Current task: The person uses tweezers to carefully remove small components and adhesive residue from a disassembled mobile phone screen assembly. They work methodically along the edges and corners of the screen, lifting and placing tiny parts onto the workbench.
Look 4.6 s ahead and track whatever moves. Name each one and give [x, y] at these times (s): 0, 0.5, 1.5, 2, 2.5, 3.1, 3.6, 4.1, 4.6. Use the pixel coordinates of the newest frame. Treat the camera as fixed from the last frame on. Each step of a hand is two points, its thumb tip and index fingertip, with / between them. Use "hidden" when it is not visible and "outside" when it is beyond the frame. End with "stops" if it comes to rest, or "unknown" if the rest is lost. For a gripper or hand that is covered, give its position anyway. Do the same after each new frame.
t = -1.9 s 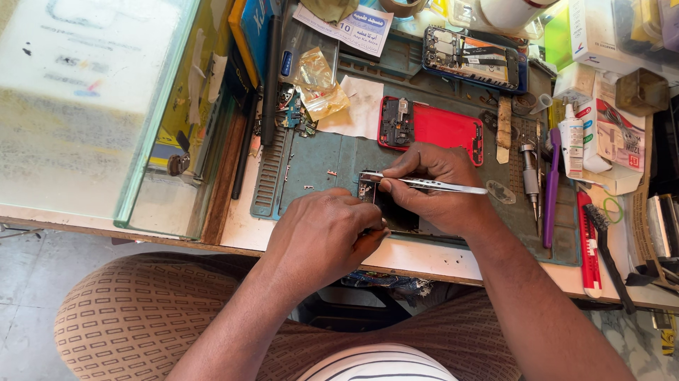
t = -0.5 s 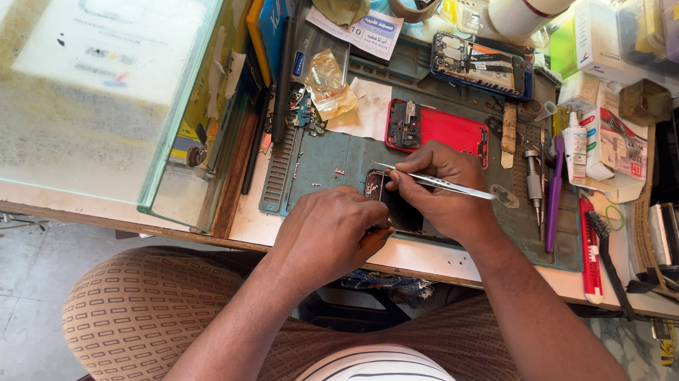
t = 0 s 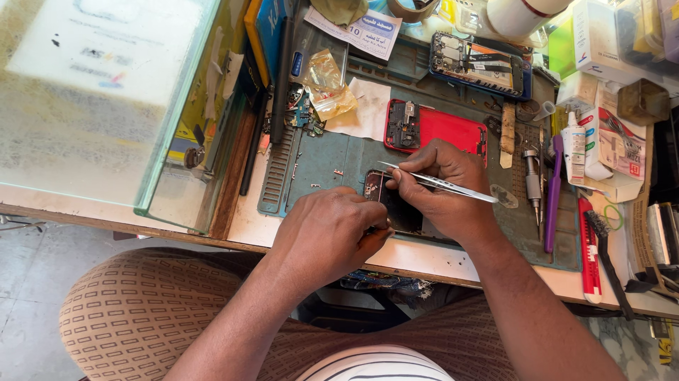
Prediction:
silver metal tweezers: [438, 183] [435, 182] [455, 183] [451, 188] [450, 190] [443, 189] [439, 187] [455, 192] [472, 194]
left hand: [382, 232]/[371, 232] [381, 232]/[373, 230] [383, 234]/[373, 231] [383, 179]/[357, 174] [378, 176]/[360, 183] [386, 190]/[358, 189] [388, 191]/[358, 186] stops
right hand: [398, 175]/[406, 174] [396, 175]/[404, 172] [410, 170]/[419, 170] [414, 184]/[420, 176] [410, 185]/[417, 181] [404, 182]/[414, 178] [400, 181]/[409, 175] [412, 183]/[420, 180] [427, 182]/[434, 180]

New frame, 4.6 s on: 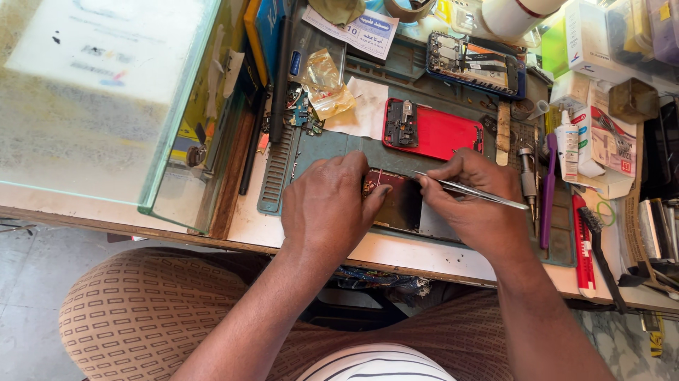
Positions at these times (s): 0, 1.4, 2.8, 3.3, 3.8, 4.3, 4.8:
silver metal tweezers: [470, 190] [513, 202] [518, 247] [541, 248] [502, 303] [519, 315] [487, 301]
left hand: [383, 189]/[357, 180] [385, 188]/[360, 179] [409, 246]/[408, 238] [400, 235]/[387, 227] [398, 246]/[410, 182] [403, 220]/[398, 160] [392, 231]/[370, 146]
right hand: [425, 179]/[432, 177] [468, 188]/[478, 186] [480, 242]/[491, 231] [525, 241]/[512, 227] [483, 296]/[473, 277] [500, 299]/[480, 289] [464, 297]/[437, 282]

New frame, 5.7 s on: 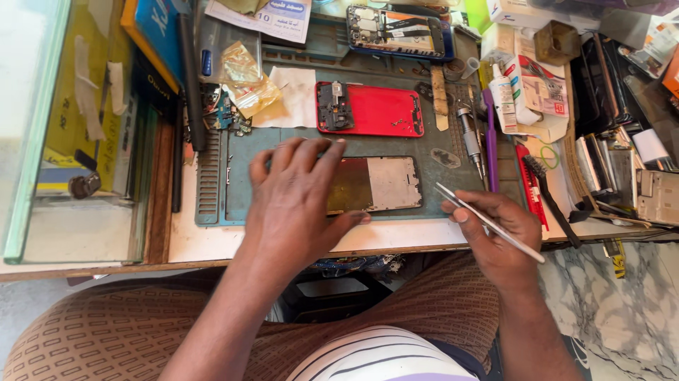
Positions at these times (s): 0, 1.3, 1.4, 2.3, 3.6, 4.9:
silver metal tweezers: [489, 222] [474, 228] [473, 228] [461, 270] [506, 241] [501, 226]
left hand: [363, 221]/[337, 141] [383, 211]/[364, 147] [385, 212]/[364, 147] [384, 213]/[366, 147] [382, 214]/[363, 150] [385, 214]/[360, 148]
right hand: [457, 212]/[460, 194] [442, 218]/[446, 206] [439, 218]/[443, 206] [430, 276]/[431, 262] [520, 244]/[473, 237] [465, 213]/[460, 198]

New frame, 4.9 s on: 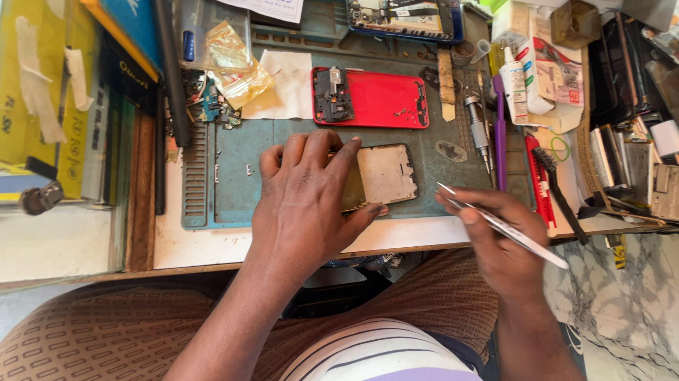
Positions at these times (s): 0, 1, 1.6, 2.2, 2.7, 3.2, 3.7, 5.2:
silver metal tweezers: [501, 225] [482, 215] [482, 217] [477, 222] [469, 220] [464, 210] [456, 194] [480, 213]
right hand: [463, 211]/[458, 195] [436, 205]/[435, 189] [437, 204]/[438, 192] [436, 204]/[434, 190] [428, 199]/[431, 183] [427, 189]/[427, 171] [418, 173]/[421, 158] [433, 194]/[435, 182]

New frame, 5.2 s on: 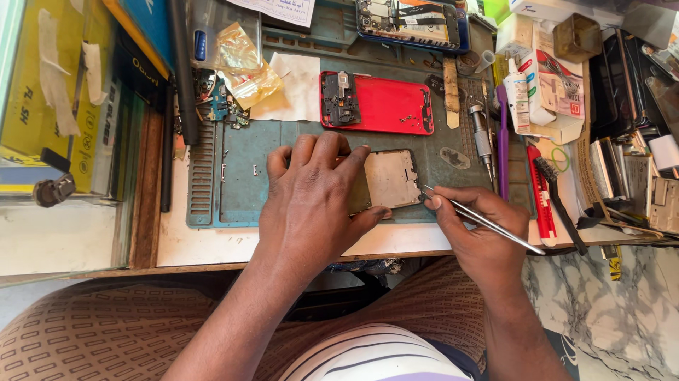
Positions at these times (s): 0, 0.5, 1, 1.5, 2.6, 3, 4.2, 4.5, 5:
silver metal tweezers: [483, 220] [470, 221] [478, 223] [468, 214] [482, 228] [485, 221] [464, 199] [483, 296] [505, 223]
right hand: [437, 200]/[439, 188] [429, 198]/[434, 183] [434, 200]/[437, 188] [427, 191]/[430, 180] [436, 209]/[439, 197] [438, 207]/[443, 192] [443, 196]/[450, 199] [451, 309]/[474, 301] [469, 213]/[469, 201]

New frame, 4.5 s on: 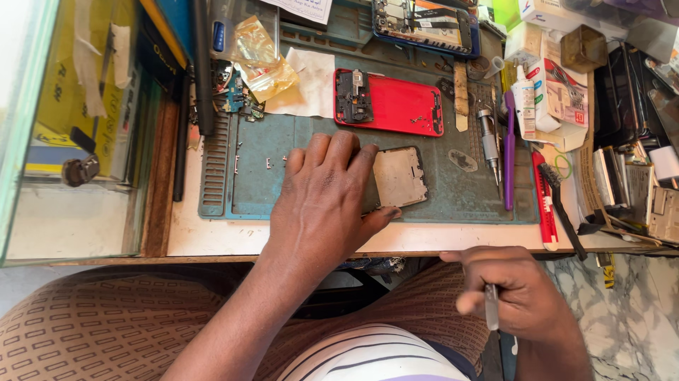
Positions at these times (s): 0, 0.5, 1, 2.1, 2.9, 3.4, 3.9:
silver metal tweezers: [491, 296] [514, 225] [496, 231] [497, 236] [490, 233] [501, 231] [484, 238]
right hand: [460, 308]/[482, 302] [479, 214]/[479, 203] [453, 217]/[458, 207] [451, 215]/[457, 211] [449, 210]/[454, 204] [452, 213]/[456, 209] [444, 213]/[455, 208]

